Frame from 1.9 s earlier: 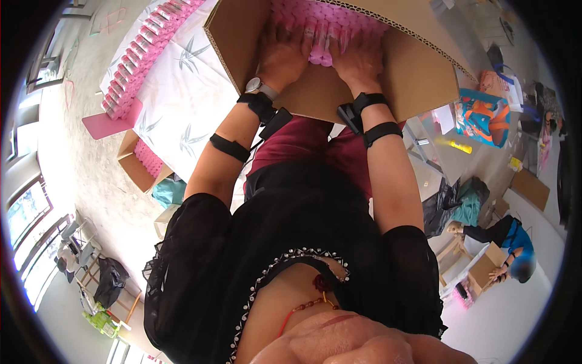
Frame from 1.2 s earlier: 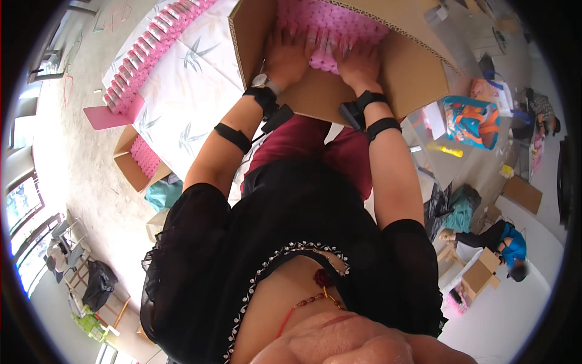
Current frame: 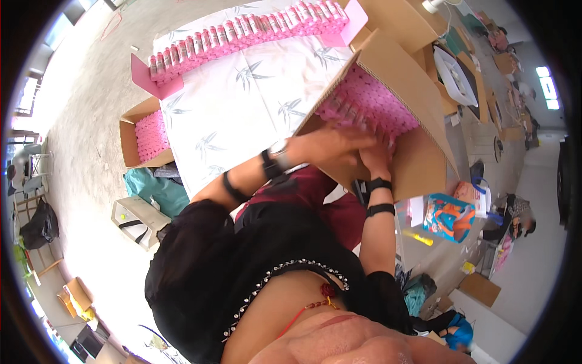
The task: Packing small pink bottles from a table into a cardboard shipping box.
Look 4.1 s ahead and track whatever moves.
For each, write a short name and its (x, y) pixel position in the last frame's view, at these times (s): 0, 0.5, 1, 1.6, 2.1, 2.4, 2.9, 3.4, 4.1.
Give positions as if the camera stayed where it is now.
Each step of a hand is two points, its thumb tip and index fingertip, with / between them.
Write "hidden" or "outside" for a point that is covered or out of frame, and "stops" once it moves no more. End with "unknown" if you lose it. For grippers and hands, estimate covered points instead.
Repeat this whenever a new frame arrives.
pair of small pink bottles: hidden hidden hidden (253, 25) (262, 91) (270, 121) (268, 127) (271, 127) (260, 131)
pair of small pink bottles: hidden hidden hidden (237, 28) (251, 84) (258, 108) stops
left hand: (354, 161)/(371, 141) (252, 41)/(232, 32) (258, 27)/(237, 19) (260, 36)/(245, 19) (254, 106)/(269, 87) (267, 139)/(277, 116) (262, 143)/(253, 129) (268, 143)/(259, 122) (256, 147)/(249, 126)

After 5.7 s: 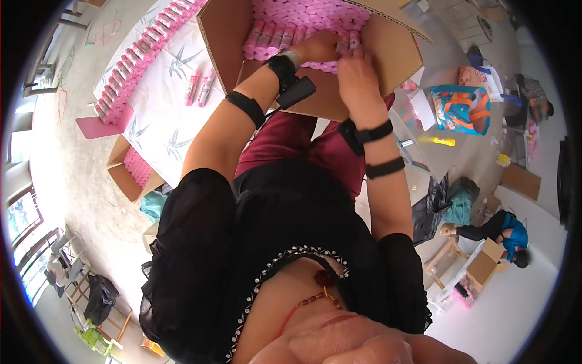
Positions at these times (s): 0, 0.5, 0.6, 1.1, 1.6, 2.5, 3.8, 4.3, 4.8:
pair of small pink bottles: (199, 87) (199, 87) (199, 87) (199, 87) (199, 87) (199, 87) (201, 89) (291, 65) (312, 20)
left hand: (341, 56)/(337, 50) (340, 54)/(345, 46) (341, 55)/(347, 46) (338, 60)/(345, 48) (322, 57)/(325, 37) (193, 104)/(186, 99) (208, 99)/(188, 88) (282, 87)/(270, 59) (317, 28)/(309, 23)
right hand: (348, 63)/(347, 47) (346, 48)/(344, 43) (345, 44)/(342, 37) (341, 48)/(343, 34) (340, 51)/(344, 40) (336, 44)/(348, 34) (335, 46)/(347, 35) (324, 45)/(338, 35) (323, 38)/(328, 31)

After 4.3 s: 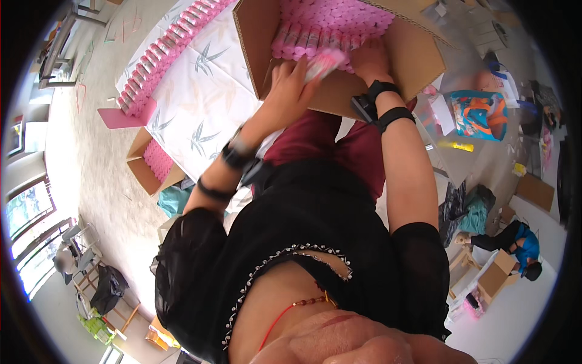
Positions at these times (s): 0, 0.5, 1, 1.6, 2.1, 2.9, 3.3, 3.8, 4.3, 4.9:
pair of small pink bottles: (324, 64) (342, 22) (355, 41) hidden hidden hidden hidden hidden hidden hidden
pair of small pink bottles: hidden hidden hidden hidden hidden (161, 47) (168, 42) (190, 40) (233, 91) (230, 94)
left hand: (315, 85)/(304, 57) (347, 30)/(339, 24) (352, 55)/(348, 42) (352, 56)/(350, 48) (347, 54)/(354, 45) (177, 43)/(159, 44) (173, 36)/(161, 45) (202, 47)/(185, 35) (243, 108)/(219, 89) (239, 109)/(229, 102)
right hand: (353, 47)/(367, 38) (353, 40)/(357, 33) (362, 37)/(363, 43) (361, 41)/(364, 35) (351, 41)/(360, 36) (358, 46)/(368, 36) (359, 47)/(372, 40) (357, 45)/(370, 38) (354, 41)/(367, 36) (354, 39)/(367, 33)

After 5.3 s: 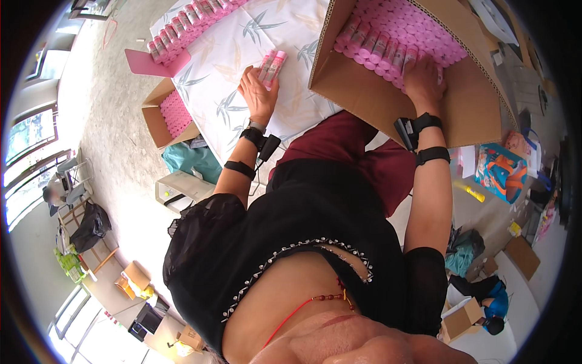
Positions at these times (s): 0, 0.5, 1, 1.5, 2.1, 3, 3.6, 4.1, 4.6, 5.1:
pair of small pink bottles: (271, 68) (273, 66) (270, 69) (391, 52) (397, 43) (392, 52) (395, 52) (395, 52) hidden hidden
left hand: (278, 81)/(260, 68) (280, 78)/(257, 64) (272, 86)/(258, 68) (380, 67)/(371, 40) (396, 53)/(388, 39) (387, 55)/(391, 41) (388, 57)/(394, 40) (394, 64)/(397, 48) (387, 65)/(395, 55) (395, 69)/(405, 56)
right hand: (412, 60)/(426, 57) (411, 59)/(427, 55) (408, 57)/(423, 53) (404, 56)/(420, 54) (409, 57)/(421, 53) (407, 62)/(406, 45) (401, 56)/(405, 46) (404, 56)/(409, 45) (403, 55)/(411, 47) (410, 60)/(422, 55)

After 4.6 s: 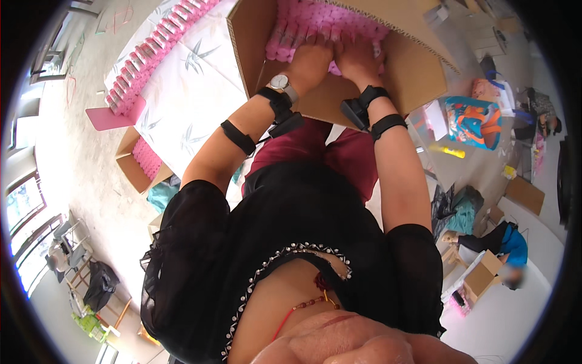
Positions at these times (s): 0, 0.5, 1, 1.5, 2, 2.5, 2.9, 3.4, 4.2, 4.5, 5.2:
pair of small pink bottles: hidden hidden hidden hidden hidden hidden (139, 56) (145, 53) (220, 96) (217, 101) (214, 99)
left hand: (322, 58)/(328, 45) (331, 58)/(338, 43) (334, 57)/(337, 50) (349, 61)/(345, 45) (332, 64)/(329, 41) (148, 63)/(132, 66) (147, 52)/(136, 57) (155, 50)/(145, 53) (223, 115)/(212, 93) (226, 120)/(201, 104) (218, 116)/(210, 109)
right hand: (337, 42)/(344, 32) (345, 45)/(358, 35) (347, 46)/(355, 44) (342, 32)/(340, 26) (341, 44)/(338, 32) (337, 47)/(331, 34) (338, 49)/(333, 35) (331, 44)/(326, 30) (326, 41)/(322, 28) stops

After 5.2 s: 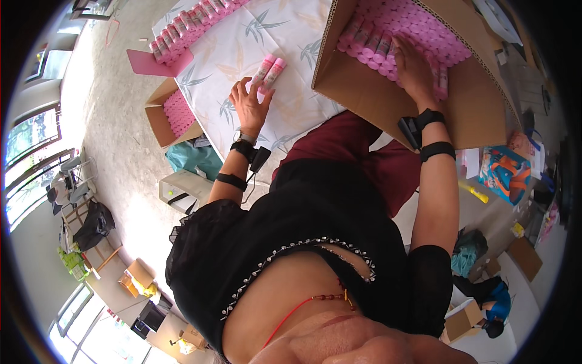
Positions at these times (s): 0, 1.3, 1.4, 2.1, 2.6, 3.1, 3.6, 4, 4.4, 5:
pair of small pink bottles: (268, 73) (370, 30) (372, 29) (375, 32) (377, 35) hidden hidden hidden hidden hidden
left hand: (267, 91)/(262, 81) (371, 48)/(360, 27) (371, 43)/(358, 24) (379, 54)/(379, 34) (386, 47)/(378, 22) (382, 50)/(375, 41) (382, 68)/(376, 43) (214, 22)/(214, 13) (199, 20)/(174, 29) (188, 22)/(173, 29)
right hand: (398, 50)/(395, 37) (384, 47)/(387, 33) (383, 46)/(386, 31) (391, 50)/(391, 33) (391, 50)/(389, 33) (381, 37)/(377, 29) (382, 45)/(381, 32) (385, 46)/(384, 35) (383, 48)/(384, 40) (377, 47)/(378, 34)

